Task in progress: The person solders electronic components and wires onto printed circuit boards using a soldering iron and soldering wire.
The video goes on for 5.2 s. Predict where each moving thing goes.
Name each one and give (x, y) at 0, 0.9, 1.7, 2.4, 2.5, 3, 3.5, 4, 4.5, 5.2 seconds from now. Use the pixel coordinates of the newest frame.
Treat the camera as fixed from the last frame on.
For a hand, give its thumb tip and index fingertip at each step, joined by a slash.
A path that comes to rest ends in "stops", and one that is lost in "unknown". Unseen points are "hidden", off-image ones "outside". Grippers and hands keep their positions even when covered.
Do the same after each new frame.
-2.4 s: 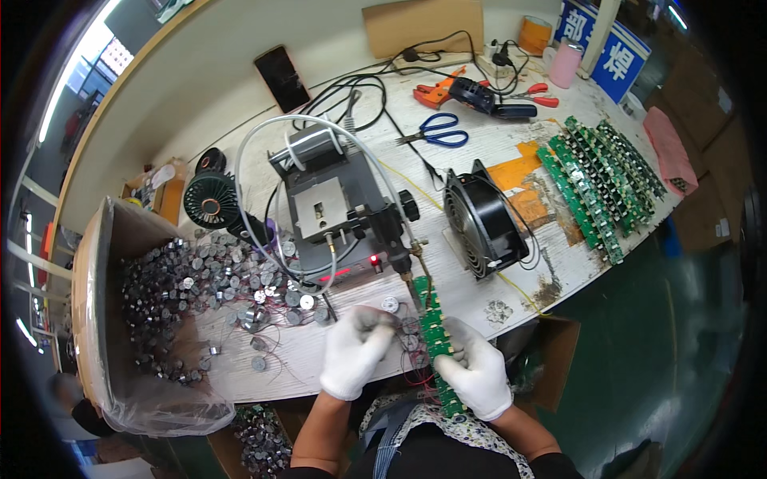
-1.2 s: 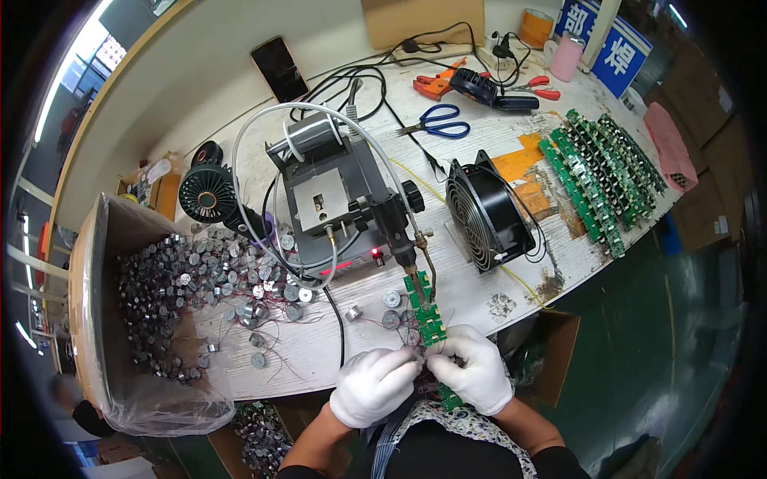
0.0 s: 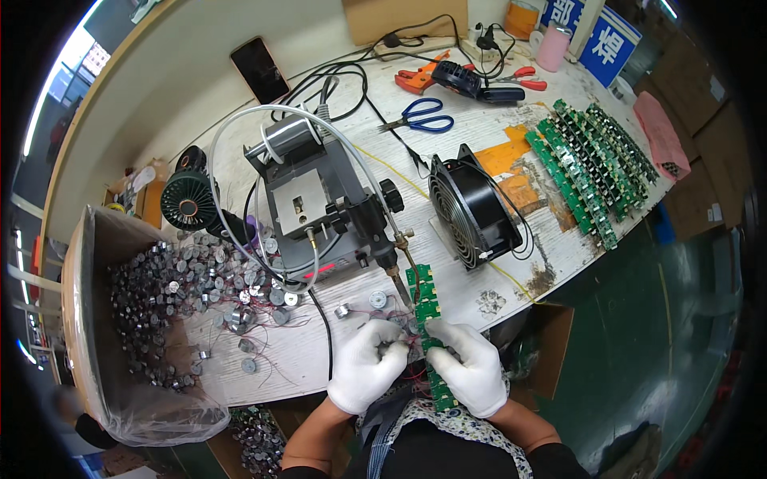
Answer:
left hand: (403, 344)/(400, 334) (390, 324)/(386, 322) (401, 314)/(397, 315) stops
right hand: (433, 352)/(432, 326) (431, 369)/(446, 314) (430, 366)/(445, 310) (433, 364)/(442, 316) (432, 365)/(441, 317) (435, 367)/(437, 322) (434, 368)/(437, 324) (432, 366)/(442, 321) stops

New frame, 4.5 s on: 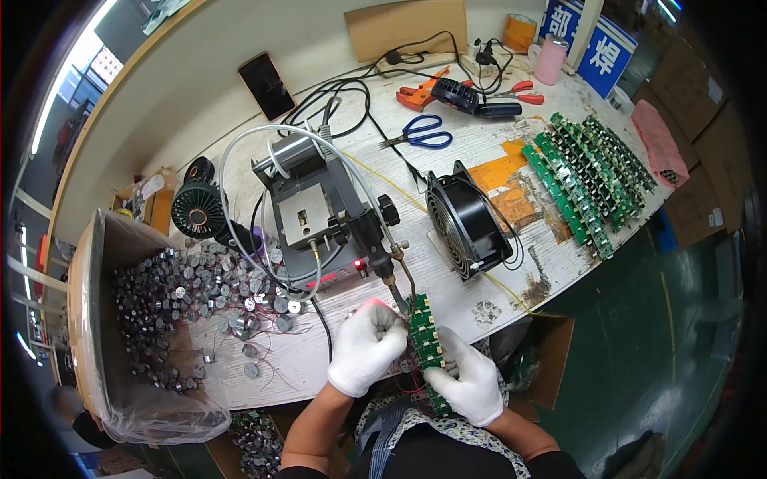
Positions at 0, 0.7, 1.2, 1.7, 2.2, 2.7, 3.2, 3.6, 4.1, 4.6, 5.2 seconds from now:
long green circuit board strip: (429, 356) (427, 354) (426, 356) (425, 357) (428, 358) (448, 360) (439, 366) (430, 366) stops
small silver buzzer with wires: hidden hidden hidden hidden hidden hidden (312, 327) (348, 355) (336, 331) (343, 329) (343, 329)
left hand: (401, 329)/(396, 327) (400, 327)/(395, 326) (398, 327)/(391, 329) (398, 331)/(392, 328) (399, 329)/(394, 328) (298, 330)/(293, 325) (313, 333)/(302, 318) (349, 363)/(340, 346) (289, 371)/(267, 350) (389, 375)/(397, 365) (381, 376)/(393, 367)
right hand: (433, 373)/(438, 332) (434, 371)/(437, 328) (433, 371)/(436, 329) (432, 371)/(440, 329) (424, 347)/(438, 303) (443, 344)/(441, 322) (435, 349)/(429, 341) (423, 354)/(420, 345) stops

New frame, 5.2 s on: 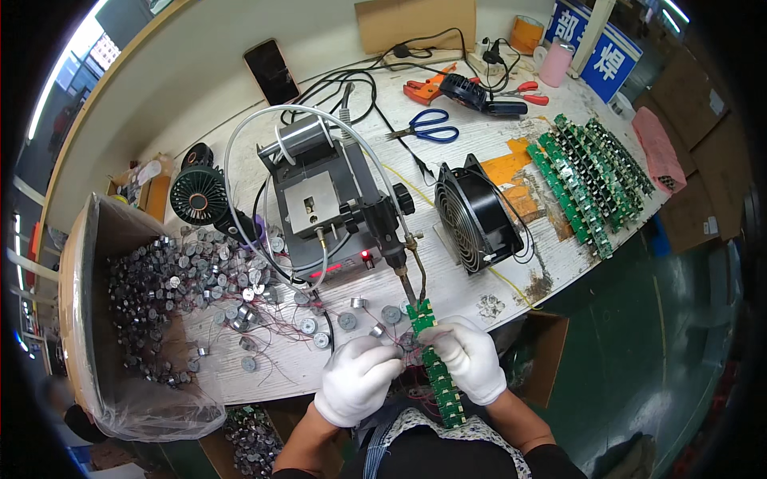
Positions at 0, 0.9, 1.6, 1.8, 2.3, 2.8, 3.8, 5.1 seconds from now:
left hand: (385, 370)/(398, 361) (362, 343)/(357, 327) (385, 357)/(388, 347) (380, 360)/(387, 347) (374, 345)/(379, 331) (401, 344)/(398, 334) (404, 330)/(400, 325) (406, 315)/(402, 321)

